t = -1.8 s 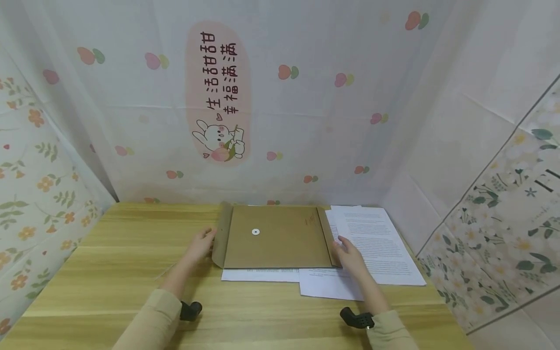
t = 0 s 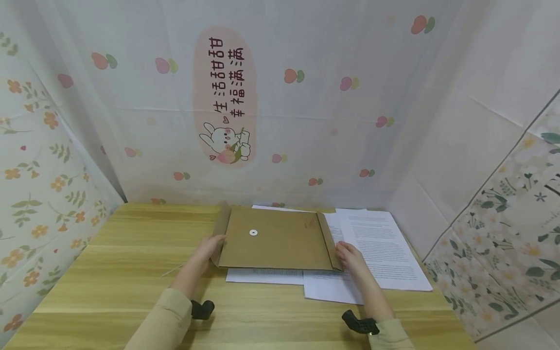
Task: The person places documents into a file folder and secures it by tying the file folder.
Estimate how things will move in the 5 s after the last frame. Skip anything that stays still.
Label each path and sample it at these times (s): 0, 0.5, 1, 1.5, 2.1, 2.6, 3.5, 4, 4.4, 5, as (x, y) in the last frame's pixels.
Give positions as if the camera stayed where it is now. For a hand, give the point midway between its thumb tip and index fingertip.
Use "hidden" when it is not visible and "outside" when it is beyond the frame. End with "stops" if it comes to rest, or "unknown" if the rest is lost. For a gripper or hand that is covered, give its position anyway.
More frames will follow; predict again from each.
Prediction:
brown kraft file folder: (276, 238) (275, 238) (275, 235) (277, 230) (273, 231) (264, 240) (251, 254) (240, 252) (225, 239) (206, 236)
left hand: (221, 239) (221, 242) (218, 244) (217, 243) (214, 248) (199, 239) (206, 254) (196, 257) (179, 258) (164, 262)
right hand: (342, 245) (341, 248) (340, 242) (319, 250) (311, 251) (308, 245) (300, 245) (283, 251) (261, 271) (254, 275)

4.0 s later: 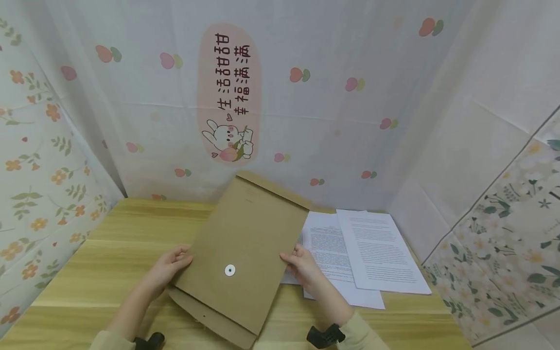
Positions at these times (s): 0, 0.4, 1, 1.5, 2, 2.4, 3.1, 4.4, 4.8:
brown kraft file folder: (241, 251) (226, 237) (207, 234) (192, 250) (182, 260) (173, 264) (162, 261) stops
left hand: (196, 254) (180, 255) (164, 259) (146, 252) (128, 252) (121, 265) (112, 273) unknown
right hand: (284, 251) (261, 270) (255, 274) (253, 273) (252, 272) (250, 259) (239, 261) (227, 272) (224, 275)

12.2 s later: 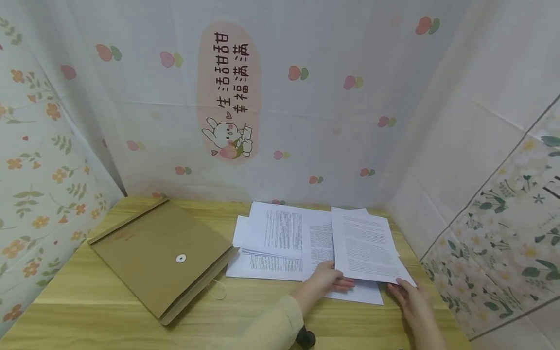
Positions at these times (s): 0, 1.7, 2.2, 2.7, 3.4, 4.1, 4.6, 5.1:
stack of printed white pages: (367, 245) (342, 247) (314, 243) (302, 248) (283, 267) (282, 273) (283, 273) (276, 281)
left hand: (348, 271) (287, 233) (261, 229) (238, 235) (211, 262) (197, 285) (191, 277) (196, 282)

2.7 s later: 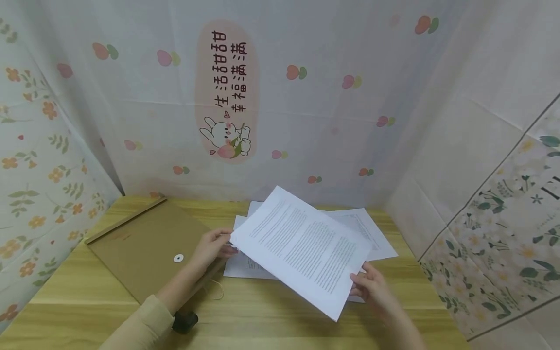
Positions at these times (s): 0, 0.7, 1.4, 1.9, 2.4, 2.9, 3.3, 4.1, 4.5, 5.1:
stack of printed white pages: (300, 248) (281, 267) (280, 273) (281, 273) (274, 281) (265, 288) (261, 301) (250, 281) (238, 282) (230, 278)
left hand: (236, 235) (208, 262) (194, 285) (188, 277) (194, 282) (193, 283) (195, 282) (194, 284) stops
right hand: (353, 269) (336, 279) (335, 284) (336, 286) (328, 292) (321, 296) (319, 298) (307, 288) (292, 281) (282, 285)

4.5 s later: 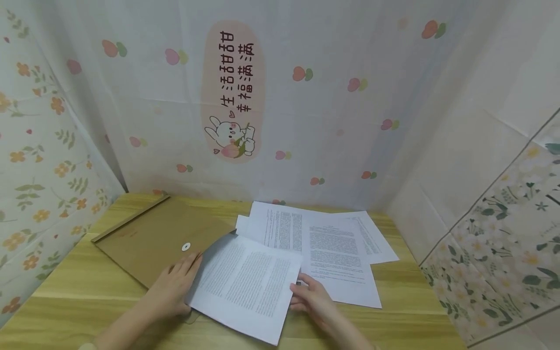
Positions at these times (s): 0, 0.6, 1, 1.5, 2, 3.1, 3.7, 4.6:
stack of printed white pages: (239, 281) (231, 277) (220, 275) (205, 268) (196, 263) (214, 251) (214, 253) hidden
left hand: (197, 282) (199, 284) (199, 284) (200, 284) (203, 284) (204, 285) (205, 284) (222, 274)
right hand: (293, 282) (283, 285) (269, 282) (250, 278) (235, 270) (210, 262) (219, 263) (272, 256)

